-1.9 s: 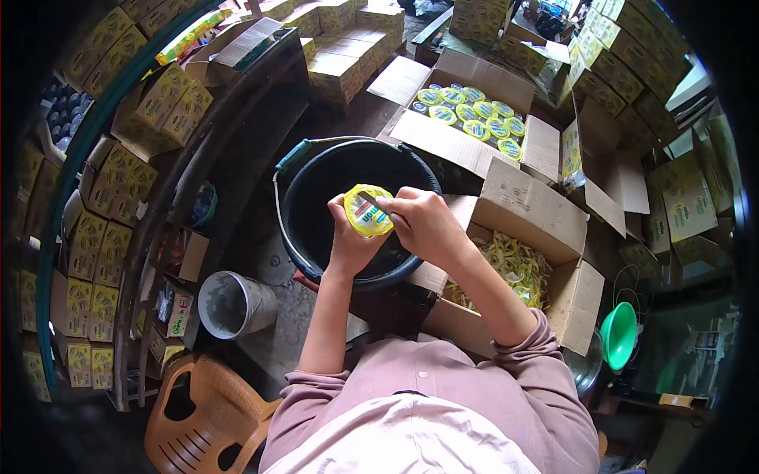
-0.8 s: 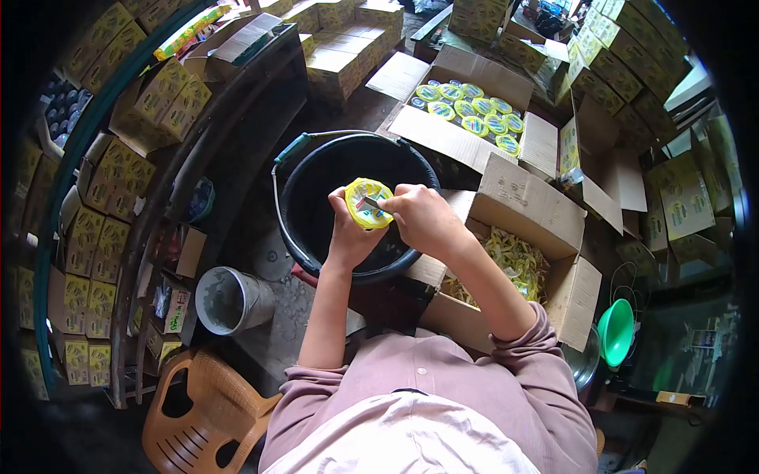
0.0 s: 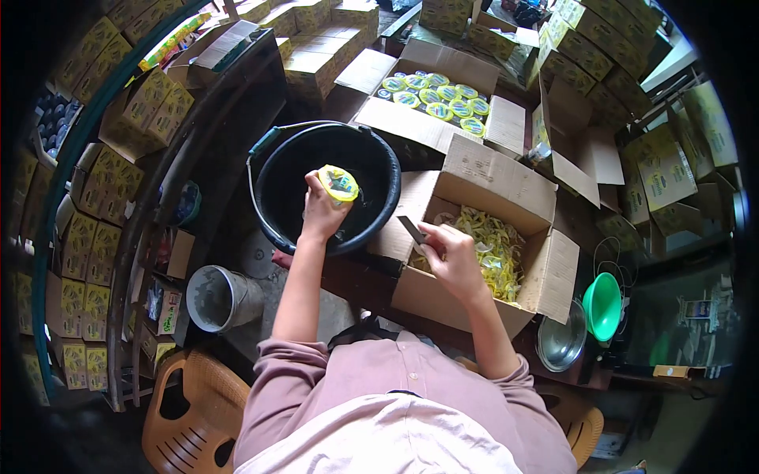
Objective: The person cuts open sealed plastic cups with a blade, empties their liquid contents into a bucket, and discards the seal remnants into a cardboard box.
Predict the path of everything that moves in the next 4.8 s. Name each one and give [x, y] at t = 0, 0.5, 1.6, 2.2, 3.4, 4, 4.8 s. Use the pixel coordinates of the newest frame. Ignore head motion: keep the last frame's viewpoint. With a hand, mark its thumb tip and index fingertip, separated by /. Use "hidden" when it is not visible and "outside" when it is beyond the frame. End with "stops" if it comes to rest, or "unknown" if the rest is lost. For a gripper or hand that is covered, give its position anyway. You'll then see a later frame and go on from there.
clear plastic cup with yellow rim: [337, 186] [315, 194] [323, 155] [310, 187] [314, 218] [302, 225] [469, 229]
metal cutter blade: [412, 230] [468, 302] [361, 339] [357, 339] [510, 367] [517, 354] [547, 283]
left hand: [351, 196]/[323, 174] [331, 201]/[333, 166] [324, 172]/[345, 142] [311, 206]/[309, 177] [316, 231]/[315, 203] [302, 237]/[295, 213] [470, 240]/[468, 212]
right hand: [427, 248]/[420, 228] [470, 320]/[475, 302] [356, 355]/[369, 347] [352, 357]/[365, 349] [502, 383]/[516, 375] [510, 369]/[522, 361] [536, 296]/[546, 289]

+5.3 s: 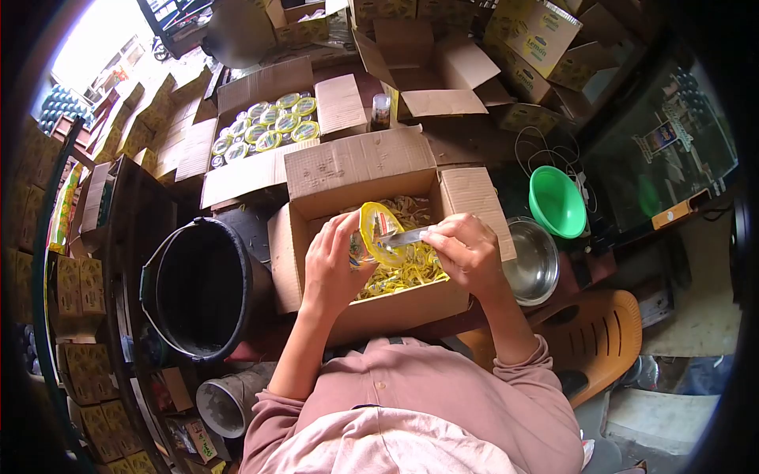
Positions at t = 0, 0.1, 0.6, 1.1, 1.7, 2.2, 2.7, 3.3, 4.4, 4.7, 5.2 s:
clear plastic cup with yellow rim: [375, 237] [373, 235] [367, 237] [369, 243] [373, 251] [372, 272] [370, 254] [381, 258] [362, 276] [351, 282] [319, 271]
metal cutter blade: [406, 238] [401, 234] [388, 236] [389, 242] [395, 244] [403, 221] [405, 212] [406, 213] [393, 214] [408, 253] [393, 242]
left hand: [371, 260]/[358, 214] [369, 259]/[358, 212] [369, 264]/[349, 215] [374, 268]/[352, 224] [384, 275]/[364, 234] [377, 303]/[389, 271] [371, 273]/[370, 225] [389, 289]/[389, 246] [327, 281]/[373, 298] [325, 302]/[379, 275] [342, 290]/[295, 246]
right hand: [437, 248]/[429, 236] [432, 244]/[421, 235] [418, 241]/[409, 233] [416, 247]/[406, 238] [406, 243]/[393, 215] [398, 251]/[380, 219] [406, 240]/[397, 230] [406, 245]/[398, 236] [397, 217]/[399, 210] [436, 255]/[411, 215] [398, 259]/[398, 249]

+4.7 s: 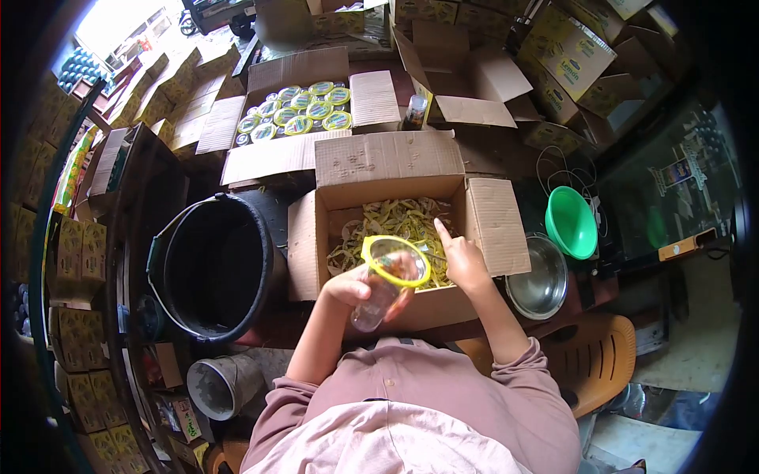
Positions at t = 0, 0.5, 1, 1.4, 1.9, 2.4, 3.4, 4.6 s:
clear plastic cup with yellow rim: [388, 276] [357, 262] [340, 245] [343, 227] [350, 229] [356, 236] [370, 251] [365, 240]
metal cutter blade: [432, 255] [431, 241] [407, 246] [388, 226] [393, 221] [393, 212] [397, 213] [405, 222]
left hand: [362, 294]/[413, 273] [376, 283]/[338, 233] [349, 274]/[312, 222] [370, 248]/[318, 223] [377, 246]/[328, 225] [381, 254]/[334, 223] [379, 277]/[366, 230] [386, 264]/[345, 227]
right hand: [459, 260]/[440, 217] [433, 258]/[435, 249] [402, 266]/[408, 255] [384, 246]/[389, 235] [390, 240]/[392, 224] [397, 237]/[395, 219] [407, 237]/[403, 218] [401, 247]/[404, 230]

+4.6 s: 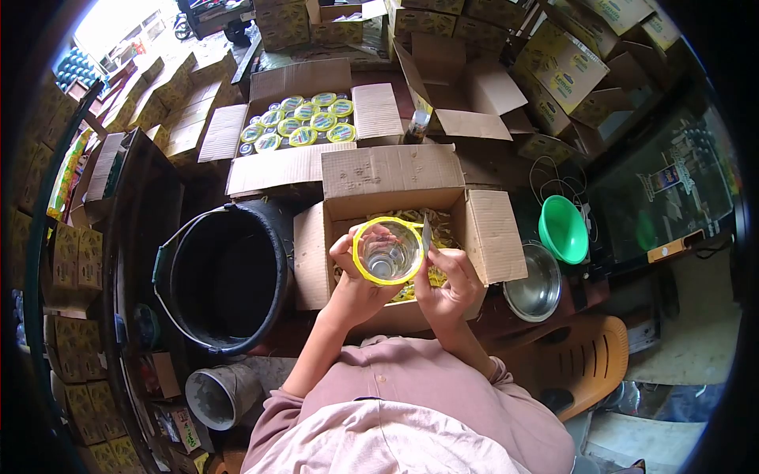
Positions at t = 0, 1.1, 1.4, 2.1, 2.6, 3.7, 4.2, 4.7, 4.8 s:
left hand: [403, 274]/[371, 241] [404, 286]/[386, 234] [398, 274]/[375, 227] [395, 275]/[375, 229] [397, 280]/[387, 225] [404, 276]/[378, 225] stops

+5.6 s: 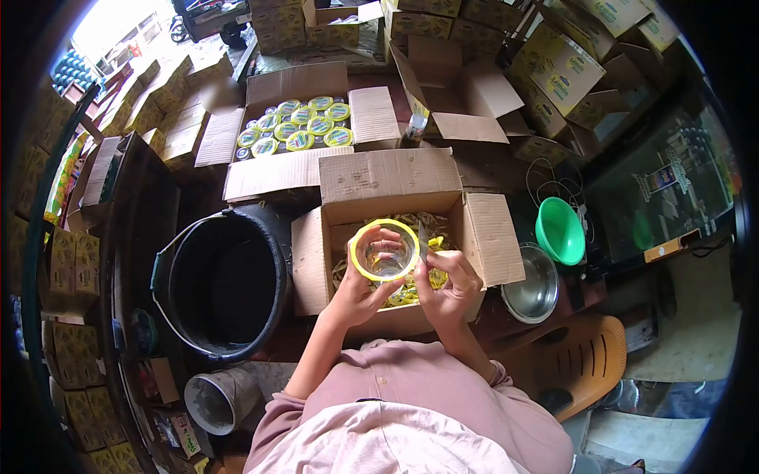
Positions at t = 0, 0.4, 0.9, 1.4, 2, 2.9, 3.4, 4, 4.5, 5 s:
left hand: [403, 283]/[381, 230] [403, 287]/[388, 235] [406, 293]/[393, 240] [408, 286]/[389, 239] [407, 287]/[389, 240] [399, 267]/[381, 230] [402, 282]/[384, 239] [392, 277]/[376, 233] [399, 277]/[380, 226] [395, 279]/[381, 229]

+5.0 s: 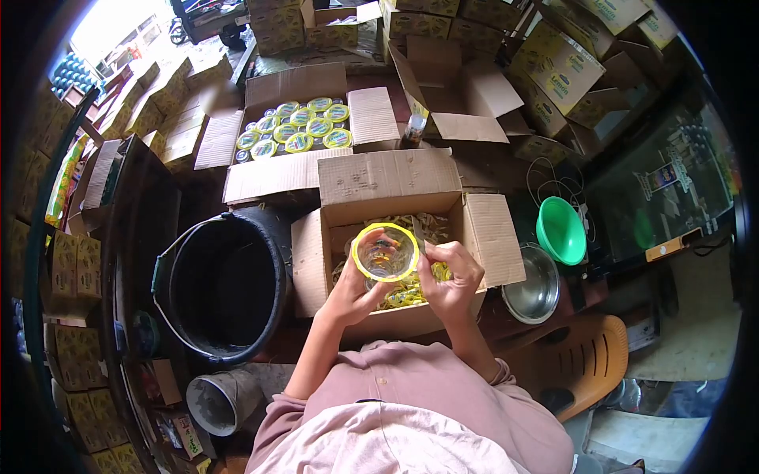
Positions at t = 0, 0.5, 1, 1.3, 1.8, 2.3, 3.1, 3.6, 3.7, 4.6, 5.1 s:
clear plastic cup with yellow rim: [384, 254] [394, 263] [386, 254] [392, 261] [396, 268] [391, 255] [394, 259] [392, 256] [394, 259] [392, 259] [389, 254]
metal cutter blade: [419, 235] [424, 232] [426, 239] [426, 238] [424, 237] [429, 246] [427, 238] [425, 241] [426, 240] [434, 240] [424, 246]
left hand: [394, 281]/[379, 231] [399, 291]/[391, 241] [406, 280]/[382, 235] [411, 288]/[390, 240] [407, 298]/[396, 247] [402, 278]/[388, 231] [400, 287]/[392, 238] [407, 283]/[388, 235] [406, 286]/[390, 239] [393, 284]/[391, 234] [401, 281]/[386, 230]
right hand: [422, 256]/[423, 246] [424, 257]/[427, 246] [424, 262]/[429, 258] [426, 260]/[429, 251] [424, 262]/[427, 250] [425, 266]/[431, 259] [428, 259]/[431, 248] [424, 262]/[428, 257] [425, 263]/[431, 257] [431, 263]/[437, 258] [425, 268]/[428, 257]

